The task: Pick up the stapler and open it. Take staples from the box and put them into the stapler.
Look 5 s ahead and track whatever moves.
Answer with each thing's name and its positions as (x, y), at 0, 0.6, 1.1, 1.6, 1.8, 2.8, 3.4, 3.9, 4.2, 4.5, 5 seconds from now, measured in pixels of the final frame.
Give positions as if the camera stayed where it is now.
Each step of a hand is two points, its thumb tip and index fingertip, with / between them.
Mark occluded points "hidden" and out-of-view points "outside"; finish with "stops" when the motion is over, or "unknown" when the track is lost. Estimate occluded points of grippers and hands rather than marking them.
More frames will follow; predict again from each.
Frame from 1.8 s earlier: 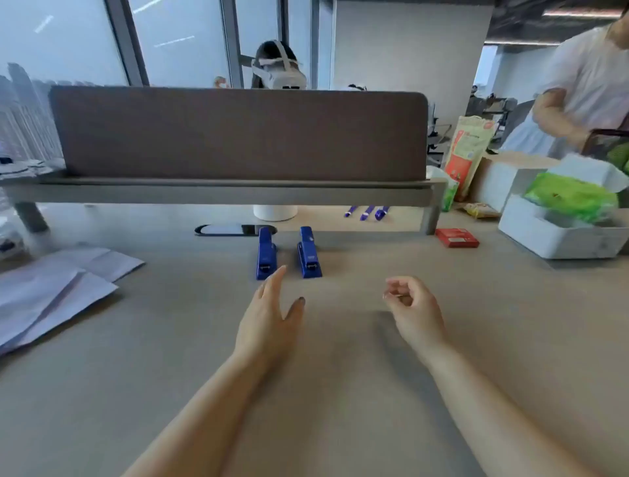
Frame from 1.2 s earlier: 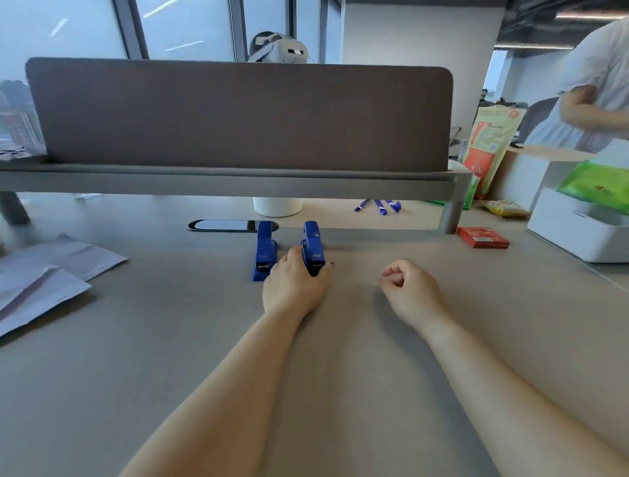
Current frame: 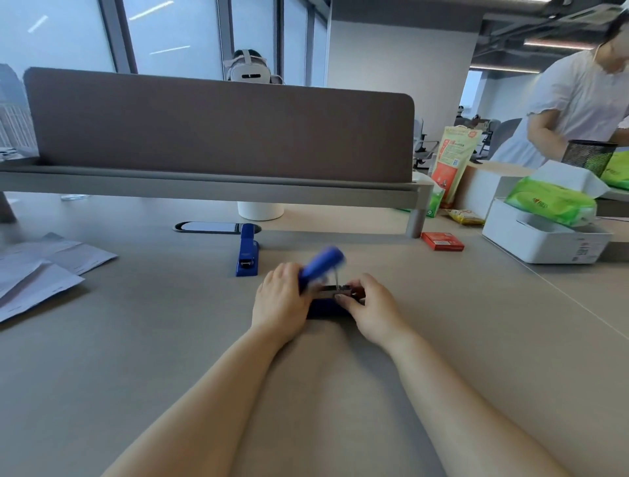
blue stapler: (326, 290) (292, 276) (291, 288) (280, 288) stops
red staple box: (442, 241) (442, 241) (442, 241) (442, 241) (442, 241) (446, 256) (420, 305) (420, 306) (417, 300) (415, 296) (414, 292)
left hand: (319, 273)/(302, 275) (239, 244)/(254, 246) (236, 267)/(209, 261) (335, 273)/(331, 247) (397, 291)/(397, 265) (406, 258)/(403, 251) (381, 306)/(380, 290) (394, 298)/(394, 292) (400, 294)/(398, 288) (401, 292)/(400, 283) (396, 290)/(400, 298)
right hand: (335, 292)/(343, 286) (339, 280)/(347, 273) (342, 288)/(339, 276) (394, 291)/(397, 278) (458, 296)/(459, 286) (435, 269)/(441, 258) (405, 319)/(419, 289) (397, 332)/(417, 285) (397, 332)/(411, 277) (393, 327)/(409, 272) (394, 320)/(410, 265)

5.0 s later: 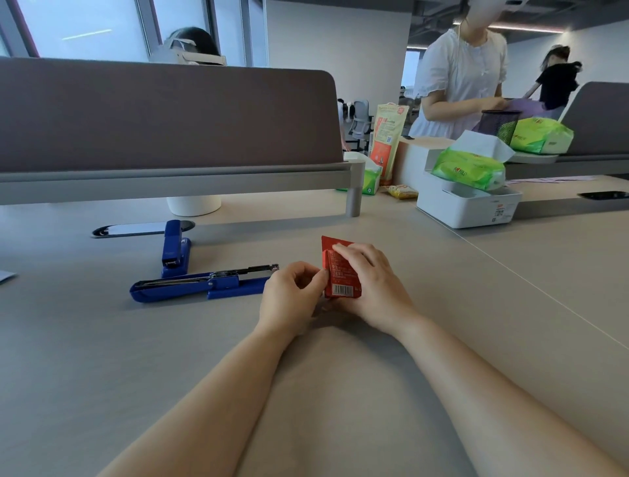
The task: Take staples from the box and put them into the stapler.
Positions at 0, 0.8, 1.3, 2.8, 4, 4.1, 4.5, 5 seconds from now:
left hand: (323, 269)/(328, 277) (322, 264)/(332, 261) (320, 260)/(321, 256) (313, 257)/(317, 266) (311, 255)/(310, 263) (309, 256)/(310, 263) (304, 251)/(306, 265) (301, 260)/(301, 273)
right hand: (325, 299)/(336, 243) (322, 300)/(334, 247) (320, 310)/(330, 248) (319, 309)/(327, 250) (319, 308)/(332, 248) (320, 309)/(331, 249) (326, 299)/(336, 245) (324, 279)/(330, 246)

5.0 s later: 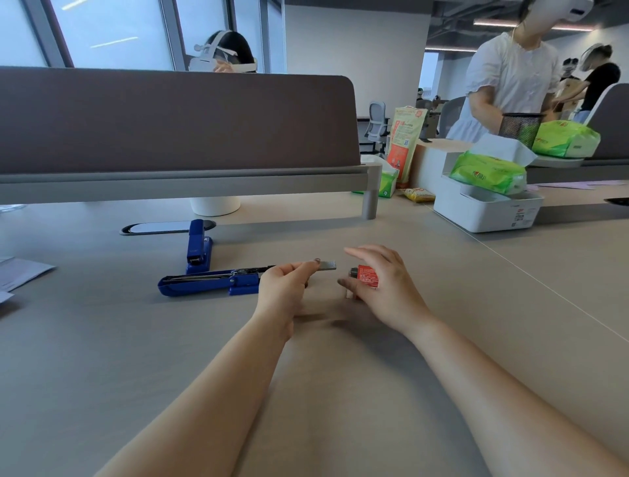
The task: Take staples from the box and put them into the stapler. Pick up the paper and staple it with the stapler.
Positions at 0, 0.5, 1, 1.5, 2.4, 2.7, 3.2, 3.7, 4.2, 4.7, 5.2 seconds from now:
blue stapler: (229, 282) (236, 282) (243, 281) (242, 281) (237, 280) (261, 280) (234, 283) (94, 320) (45, 340) (29, 352) (106, 335)
red staple box: (367, 277) (388, 282) stops
strip of staples: (325, 266) (292, 255) (280, 266) (280, 267) (272, 273) hidden hidden hidden hidden hidden hidden
left hand: (319, 260)/(319, 273) (240, 275)/(241, 267) (253, 288)/(242, 256) (254, 291)/(243, 256) (196, 259)/(165, 220) (233, 279)/(245, 255) (221, 294)/(213, 282) (88, 336)/(59, 348) outside outside outside
right hand: (342, 279)/(347, 248) (301, 254)/(298, 250) (290, 262)/(288, 257) (291, 263)/(288, 259) (288, 278)/(286, 262) (308, 266)/(303, 250) (299, 265)/(297, 258) (143, 307)/(154, 294) outside/(44, 293) outside/(24, 310) (74, 318)/(93, 299)

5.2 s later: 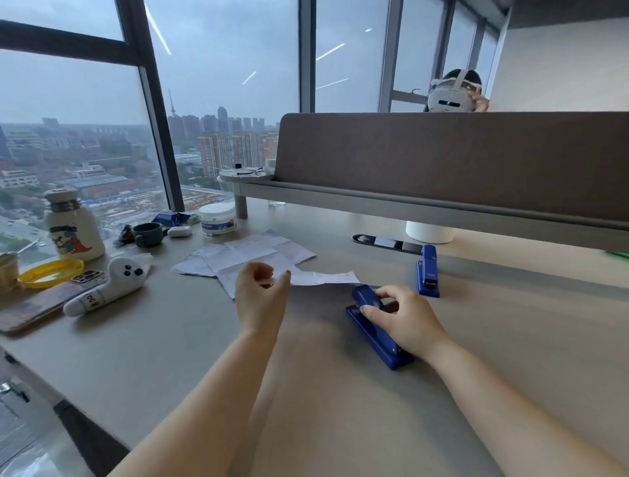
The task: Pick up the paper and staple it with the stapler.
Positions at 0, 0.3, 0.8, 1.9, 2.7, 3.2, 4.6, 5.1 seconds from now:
blue stapler: (377, 328) (410, 323) (410, 322) (402, 308) (403, 311) (403, 311) (406, 305) (417, 295)
folded white paper: (305, 278) (321, 270) (327, 273) (332, 290) (327, 292) (326, 293) (323, 293) (335, 303)
left hand: (284, 270)/(273, 270) (289, 275)/(278, 269) (311, 282)/(305, 271) (305, 286)/(302, 286) (362, 303)/(373, 268) (361, 306)/(379, 281) (364, 307)/(363, 308) (354, 291)/(351, 314)
right hand: (361, 305)/(368, 293) (384, 306)/(389, 294) (383, 303)/(386, 298) (394, 298)/(385, 282) (391, 302)/(384, 287) (389, 302)/(385, 295) (395, 299)/(393, 284) (404, 292)/(399, 278)

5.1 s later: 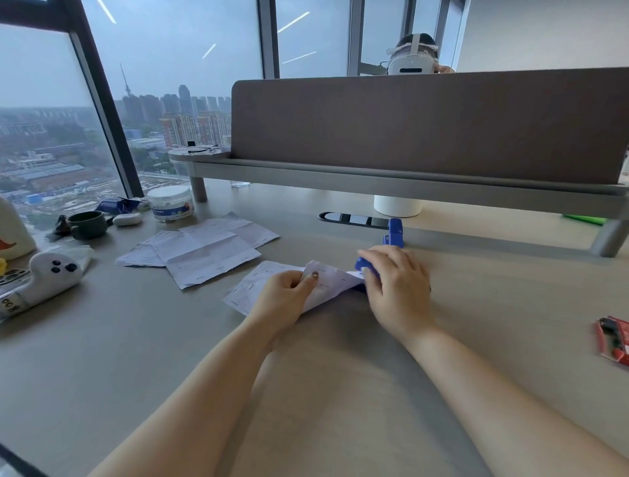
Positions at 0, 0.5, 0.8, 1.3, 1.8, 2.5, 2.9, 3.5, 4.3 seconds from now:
blue stapler: (370, 270) (405, 285) stops
folded white paper: (295, 285) (310, 283) (311, 283) (326, 272) (310, 259) (335, 292) (324, 279) (323, 281) outside
left hand: (314, 271)/(313, 295) (326, 268)/(320, 293) (328, 270)/(322, 295) (321, 280)/(314, 285) (273, 239)/(276, 256) (272, 264)/(297, 267) (276, 237)/(304, 247) (308, 278)/(299, 285) outside
right hand: (367, 268)/(362, 254) (331, 284)/(339, 282) (330, 285)/(341, 284) (352, 265)/(354, 272) (360, 240)/(367, 239) (385, 260)/(365, 265) (359, 259)/(365, 250) (353, 265)/(351, 268) (60, 321)/(65, 334)

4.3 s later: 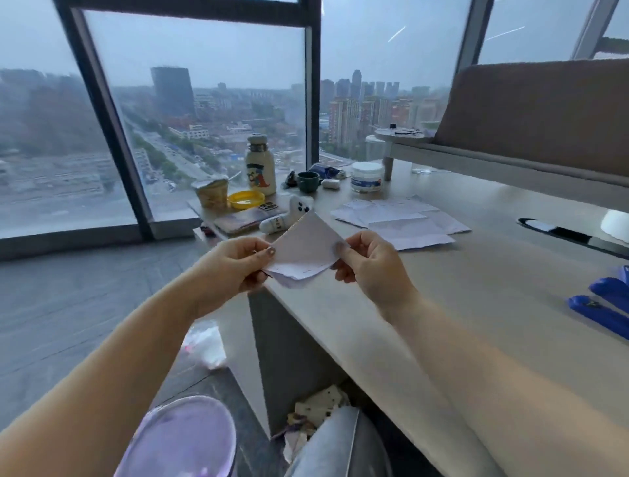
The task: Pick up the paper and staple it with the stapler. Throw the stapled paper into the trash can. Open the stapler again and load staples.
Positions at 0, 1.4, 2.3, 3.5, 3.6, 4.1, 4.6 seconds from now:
blue stapler: (604, 306) (604, 306) (604, 306) outside outside outside outside
blue stapler: (625, 274) (625, 274) (625, 274) (625, 274) (625, 274) outside outside
folded white paper: (304, 250) outside hidden hidden hidden hidden hidden
left hand: (275, 253)/(280, 260) (118, 299)/(126, 292) (504, 281)/(514, 280) (628, 290)/(617, 283) outside/(618, 281) outside (622, 305)/(620, 290)
right hand: (337, 243)/(339, 252) (162, 289)/(174, 268) (620, 284)/(616, 278) outside outside outside outside

